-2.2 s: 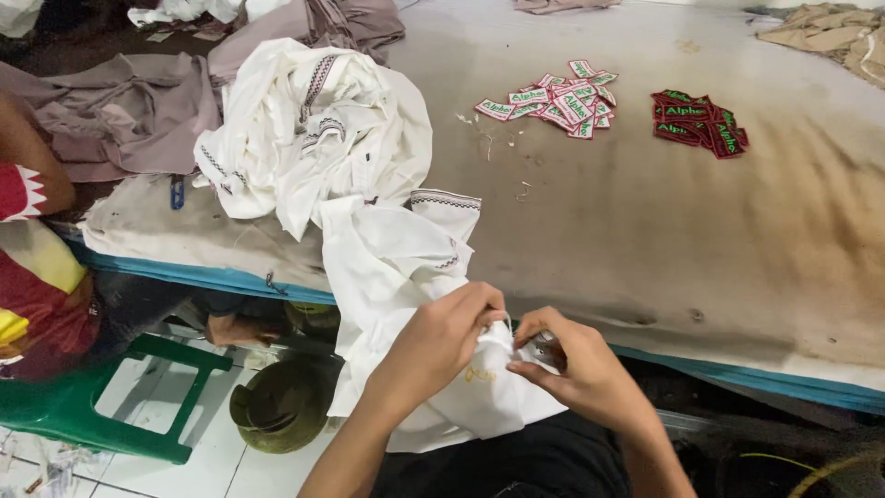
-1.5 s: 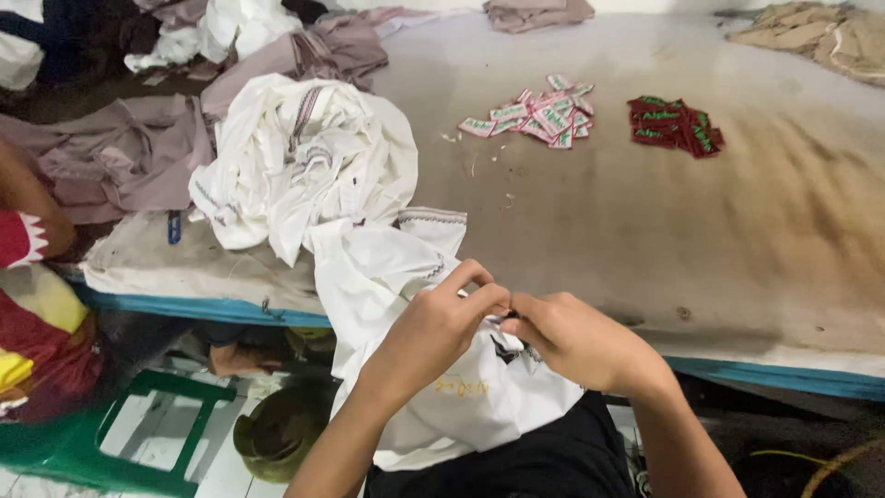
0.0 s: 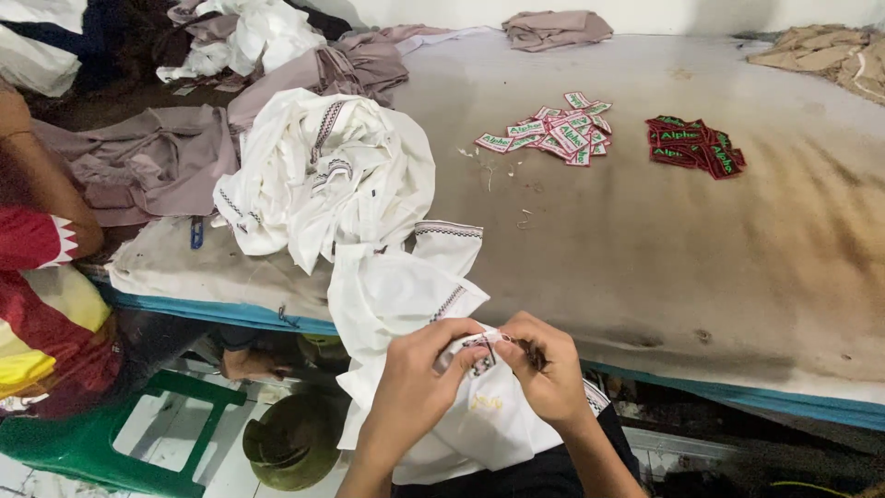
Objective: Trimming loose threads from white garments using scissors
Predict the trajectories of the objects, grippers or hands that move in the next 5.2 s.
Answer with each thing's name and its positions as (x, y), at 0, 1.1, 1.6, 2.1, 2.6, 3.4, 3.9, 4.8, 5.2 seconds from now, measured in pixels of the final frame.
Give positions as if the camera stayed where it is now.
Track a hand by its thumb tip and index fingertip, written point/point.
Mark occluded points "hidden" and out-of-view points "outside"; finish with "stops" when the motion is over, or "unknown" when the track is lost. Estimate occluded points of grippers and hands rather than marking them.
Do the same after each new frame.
white shirt with patterned trim and yellow embroidery: (449, 373) (471, 393) (466, 381) (469, 394) (472, 393) (477, 391) (477, 391) (436, 350) (431, 359)
thread snips: (534, 354) (554, 362) (555, 373) (533, 382) (540, 372) (552, 369) (545, 357) (535, 365) (549, 353)
left hand: (483, 348)/(484, 336) (480, 366)/(468, 323) (516, 360)/(523, 338) (448, 313)/(458, 311) (473, 369)/(470, 338) (499, 353)/(504, 351) (493, 342)/(497, 361) (510, 347)/(523, 355) (515, 357)/(531, 349)
right hand: (499, 341)/(497, 350) (516, 345)/(515, 361) (527, 358)/(505, 364) (496, 370)/(488, 364) (495, 366)/(494, 357) (509, 362)/(505, 352) (531, 373)/(543, 353) (538, 377)/(546, 383) (550, 365)/(555, 351)

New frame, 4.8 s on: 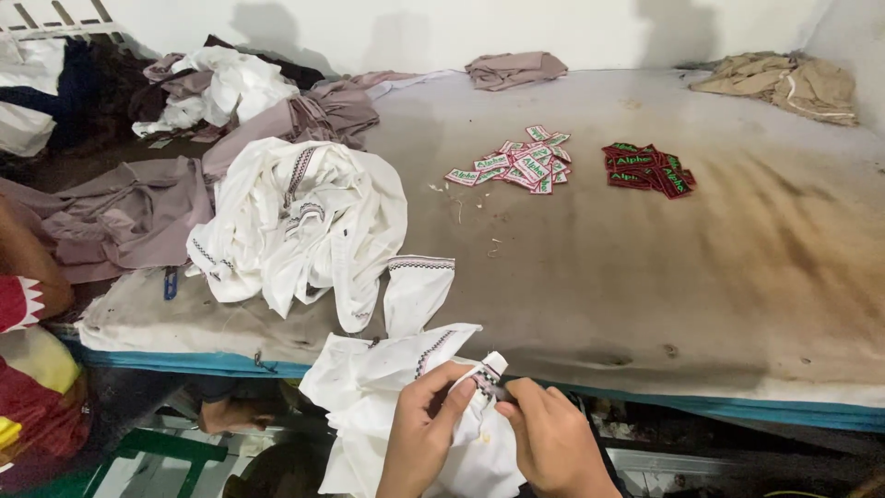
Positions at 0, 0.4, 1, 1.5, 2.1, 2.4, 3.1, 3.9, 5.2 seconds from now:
white shirt with patterned trim and yellow embroidery: (401, 387) (394, 397) (393, 399) (387, 400) (395, 394) (397, 400) (394, 398) (393, 401) (394, 406)
left hand: (471, 379)/(487, 386) (475, 388)/(492, 380) (477, 397)/(488, 379) (482, 400)/(493, 381) (488, 401)/(496, 386) stops
right hand: (507, 407)/(516, 411) (515, 393)/(519, 379) (519, 392)/(523, 382) (521, 385)/(524, 382) (525, 389)/(527, 383) (525, 394)/(526, 383) (521, 393)/(523, 385) (520, 391)/(524, 385) (521, 402)/(523, 388)

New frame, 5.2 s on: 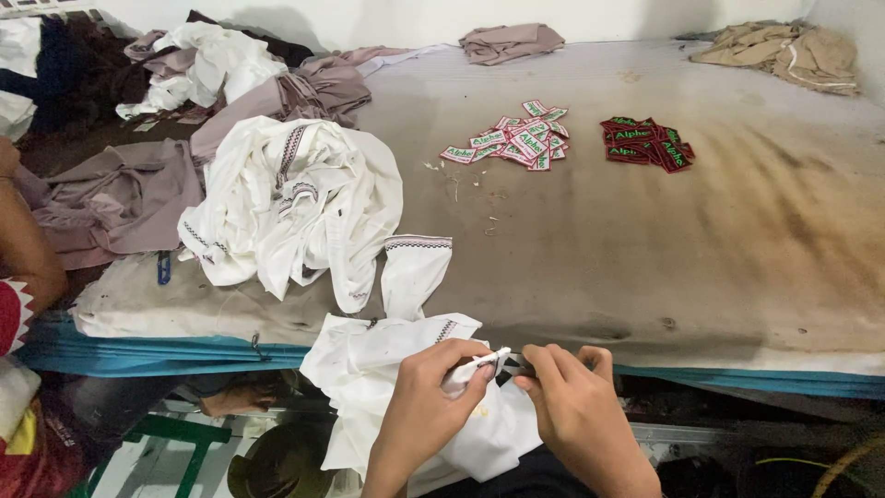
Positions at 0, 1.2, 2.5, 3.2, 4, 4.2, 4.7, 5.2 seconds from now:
white shirt with patterned trim and yellow embroidery: (394, 380) (398, 381) (398, 366) (400, 373) (402, 372) (403, 374) (410, 393) (480, 384)
thread snips: (513, 365) (515, 366) (524, 362) (549, 416) (520, 373) (520, 372) (575, 374) (689, 376)
left hand: (488, 367)/(490, 356) (488, 368)/(494, 363) (481, 371)/(483, 361) (480, 376)/(474, 394) (474, 367)/(474, 384) (473, 371)/(479, 384) (535, 397)/(534, 403) (512, 457)/(507, 430)
right hand: (521, 375)/(523, 361) (529, 361)/(533, 378) (533, 370)/(530, 376) (507, 386)/(507, 370) (524, 390)/(525, 374) (525, 384)/(523, 378) (544, 378)/(549, 393) (655, 389)/(669, 394)

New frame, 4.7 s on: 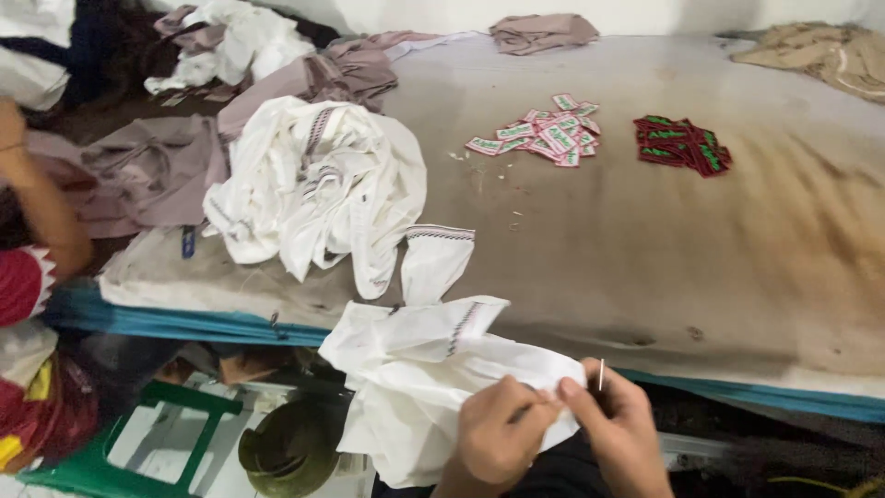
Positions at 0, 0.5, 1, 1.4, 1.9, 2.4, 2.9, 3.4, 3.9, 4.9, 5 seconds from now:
white shirt with patterned trim and yellow embroidery: (429, 387) (499, 383) (510, 394) (500, 408) (512, 402) (514, 402) (495, 366) (489, 309) (488, 285) (467, 288) (465, 286)
thread snips: (599, 380) (720, 393) (731, 395) (751, 403) (732, 409) (744, 361) (675, 267) (675, 156) (678, 103) hidden hidden
left hand: (559, 402)/(558, 408) (530, 460)/(525, 432) (415, 334)/(412, 339) (329, 497)/(363, 482) outside/(534, 425) (466, 331)/(456, 331) (501, 390)/(504, 373) (442, 332)/(430, 323) (427, 266)/(445, 262) (418, 202)/(423, 212) (426, 198)/(439, 212)
right hand: (566, 382)/(570, 398) (682, 403)/(697, 409) (694, 401)/(707, 409) (719, 413)/(721, 421) (696, 406)/(699, 424) (720, 342)/(701, 346) (649, 239)/(651, 254) (662, 129)/(655, 135) (668, 78)/(663, 88) (449, 341)/(441, 301) (445, 337)/(440, 301)

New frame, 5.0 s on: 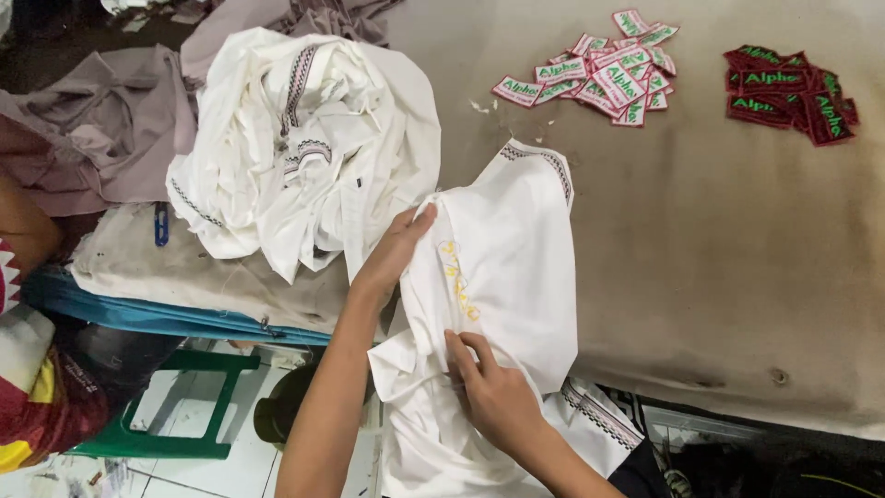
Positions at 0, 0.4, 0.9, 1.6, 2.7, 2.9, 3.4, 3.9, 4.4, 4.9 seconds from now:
white shirt with patterned trim and yellow embroidery: (484, 318) (487, 319) (485, 326) (485, 327) (481, 320) (482, 321) (485, 328) (478, 320) (499, 311) (506, 316)
thread snips: hidden hidden hidden hidden (502, 329) (504, 327) (518, 314) (542, 299) (610, 266) (625, 278)
left hand: (435, 205)/(453, 216) (435, 234)/(412, 211) (448, 279)/(437, 288) (330, 253)/(322, 227) (447, 299)/(462, 299) (452, 307)/(464, 306) (437, 294)/(447, 301) (435, 211)/(436, 222) (485, 147)/(490, 147) (546, 253)/(531, 217)
right hand: (458, 373)/(452, 333) (460, 364)/(451, 337) (475, 382)/(448, 347) (479, 386)/(449, 349) (466, 313)/(464, 306) (466, 313)/(468, 312) (478, 303)/(475, 301) (506, 288)/(508, 300) (579, 249)/(556, 249) (595, 257)/(579, 273)

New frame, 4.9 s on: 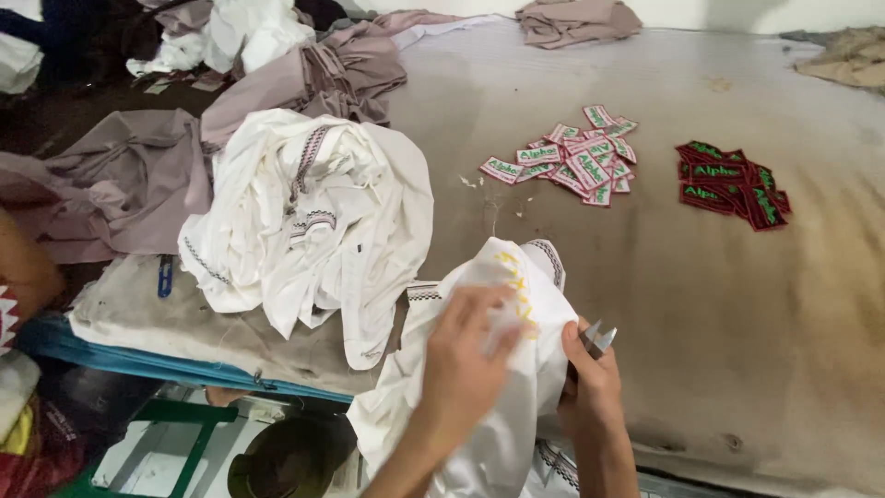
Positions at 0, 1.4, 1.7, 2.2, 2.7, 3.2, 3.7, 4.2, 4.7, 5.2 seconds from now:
white shirt with patterned trim and yellow embroidery: (491, 373) (471, 377) (470, 376) (473, 374) (493, 384) (506, 386) (503, 384) (496, 382) (497, 383) (524, 375)
thread snips: (593, 344) (563, 386) (550, 392) (553, 377) (598, 376) (636, 434) (650, 418) (641, 407) (638, 402) (570, 380)
left hand: (525, 325)/(513, 294) (517, 337)/(521, 348) (531, 351)/(532, 357) (543, 358)/(542, 368) (493, 345)/(501, 351) (411, 385)/(388, 347) (615, 420)/(593, 396) (570, 388)/(563, 389) (550, 363)/(559, 359) (602, 350)/(593, 359)
right hand: (567, 324)/(555, 338) (552, 391)/(574, 375) (544, 401)/(568, 381) (543, 388)/(559, 370) (581, 379)/(600, 372) (613, 419)/(601, 409) (610, 405)/(605, 408) (600, 395)/(592, 393) (593, 396)/(591, 388) (569, 400)/(590, 409)

